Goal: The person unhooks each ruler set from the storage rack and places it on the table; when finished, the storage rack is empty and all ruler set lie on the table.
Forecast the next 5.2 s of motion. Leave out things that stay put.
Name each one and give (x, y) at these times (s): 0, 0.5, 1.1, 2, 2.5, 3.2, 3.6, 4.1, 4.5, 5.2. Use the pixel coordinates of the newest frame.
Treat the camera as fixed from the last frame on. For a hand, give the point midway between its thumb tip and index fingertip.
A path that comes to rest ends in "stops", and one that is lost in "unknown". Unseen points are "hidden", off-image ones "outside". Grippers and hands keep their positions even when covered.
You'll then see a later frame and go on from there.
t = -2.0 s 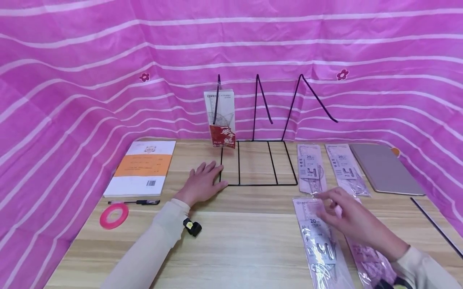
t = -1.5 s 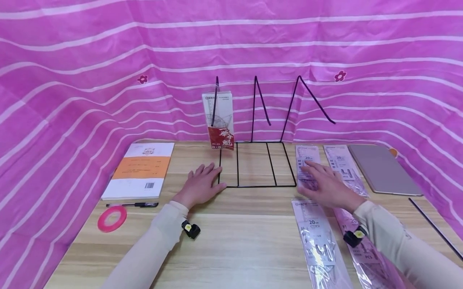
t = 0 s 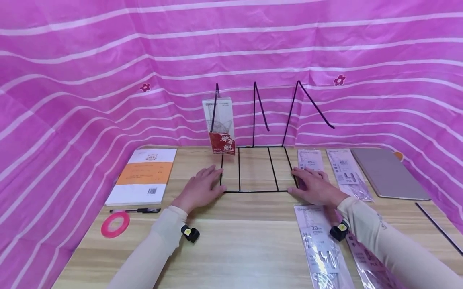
red and white ruler set packet: (219, 126) (219, 126) (220, 128) (222, 136) (221, 149) (221, 166) (219, 173) (227, 191) (241, 209) (257, 235)
left hand: (221, 178) (214, 151) (212, 137) (210, 139) (211, 150) (210, 169) (208, 177) (214, 196) (229, 208) (248, 226)

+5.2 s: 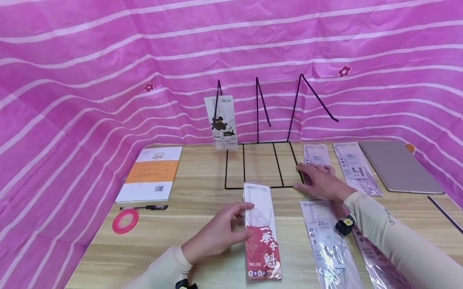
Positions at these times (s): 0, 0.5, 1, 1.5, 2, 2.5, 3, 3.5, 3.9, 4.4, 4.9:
red and white ruler set packet: (261, 230) (268, 239) (279, 242) (284, 242) stops
white ruler set packet with black cats: (221, 123) (221, 123) (221, 123) (221, 123) (221, 123) (221, 123) (221, 123) (221, 123) (222, 123) (225, 128) (224, 136)
left hand: (252, 222) (260, 232) (270, 235) (275, 234) (274, 236) (250, 196) (222, 161) (216, 142) (217, 132) (215, 133) (215, 138)

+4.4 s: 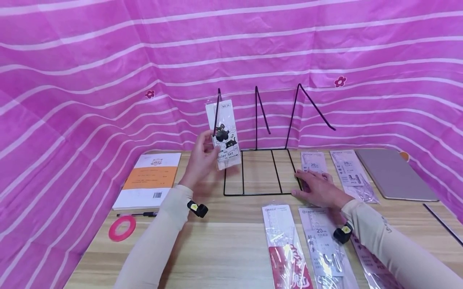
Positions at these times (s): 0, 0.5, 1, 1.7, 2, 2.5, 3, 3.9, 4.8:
white ruler set packet with black cats: (224, 134) (224, 141) (224, 152) (220, 171) (219, 180) (218, 196) (224, 213) (239, 241) (241, 248)
left hand: (215, 139) (215, 144) (214, 156) (209, 176) (208, 185) (206, 201) (213, 213) (231, 236) (233, 242)

